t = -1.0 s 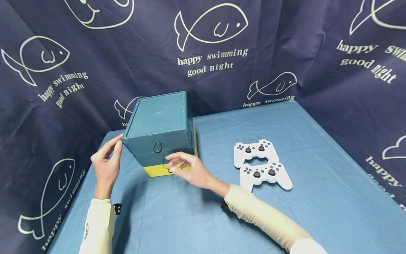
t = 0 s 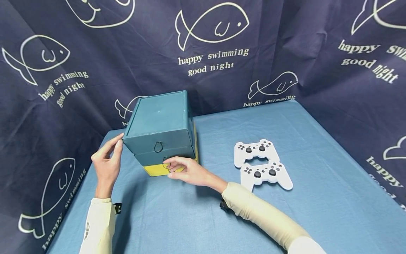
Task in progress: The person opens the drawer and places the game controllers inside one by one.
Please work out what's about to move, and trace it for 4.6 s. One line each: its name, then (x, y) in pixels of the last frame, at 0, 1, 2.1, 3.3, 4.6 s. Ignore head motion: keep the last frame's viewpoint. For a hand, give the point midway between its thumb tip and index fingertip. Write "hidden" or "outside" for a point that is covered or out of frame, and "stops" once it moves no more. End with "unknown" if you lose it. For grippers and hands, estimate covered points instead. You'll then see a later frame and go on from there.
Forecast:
teal drawer with ring pull: (163, 157) (163, 157) (163, 164) (163, 179) (162, 189)
right hand: (169, 170) (165, 171) (166, 181) (165, 199) (165, 212)

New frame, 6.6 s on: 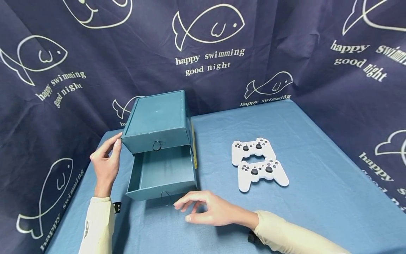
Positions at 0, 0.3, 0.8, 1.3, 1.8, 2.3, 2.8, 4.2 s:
right hand: (184, 214) (204, 206) (240, 176) (268, 155) (273, 145) (275, 141) (273, 141) (267, 146)

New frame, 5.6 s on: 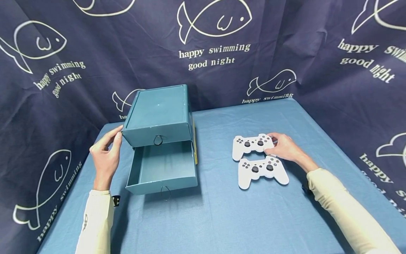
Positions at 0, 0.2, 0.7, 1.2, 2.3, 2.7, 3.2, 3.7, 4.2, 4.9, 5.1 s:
white game controller: (254, 143) (254, 143) (255, 140) (254, 137) (240, 142) (231, 144) (216, 147) (201, 150) (188, 152) (182, 151) (179, 151)
right hand: (270, 144) (270, 142) (271, 141) (271, 138) (258, 144) (249, 146) (236, 147) (221, 151) (210, 152) (203, 152) (201, 151)

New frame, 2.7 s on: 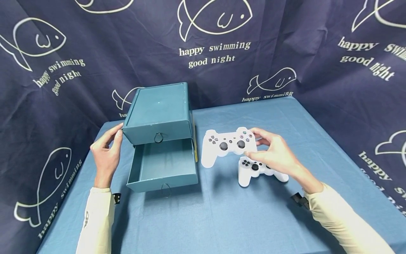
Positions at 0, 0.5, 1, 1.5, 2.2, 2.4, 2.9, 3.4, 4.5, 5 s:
white game controller: (231, 142) (217, 144) (202, 148) (189, 150) (182, 148) (180, 149) (173, 150) (168, 150) (168, 156) (167, 157)
right hand: (250, 143) (236, 145) (222, 149) (210, 150) (204, 149) (202, 149) (196, 149) (190, 150) (184, 154) (182, 155)

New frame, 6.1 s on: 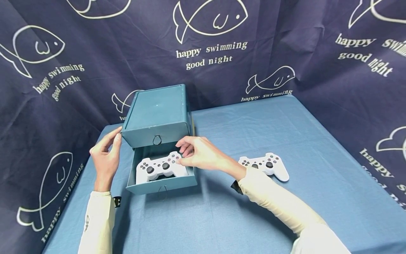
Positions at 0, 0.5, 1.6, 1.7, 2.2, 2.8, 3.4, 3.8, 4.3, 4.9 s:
right hand: (180, 156) (182, 155) (175, 195) (174, 198) (170, 204) (167, 206) (162, 206) (162, 205) (161, 205) (160, 198)

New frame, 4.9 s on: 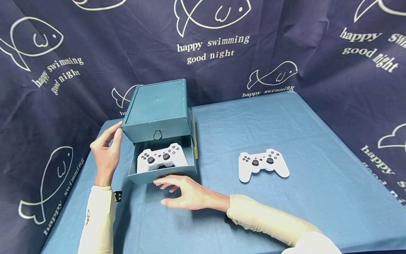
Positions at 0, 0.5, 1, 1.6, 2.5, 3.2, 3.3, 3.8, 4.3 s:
teal drawer with ring pull: (161, 174) (161, 168) (161, 161) (162, 154) (162, 147) stops
right hand: (161, 193) (161, 187) (160, 179) (161, 171) (161, 162) (161, 158) (161, 158) (161, 159) (164, 163)

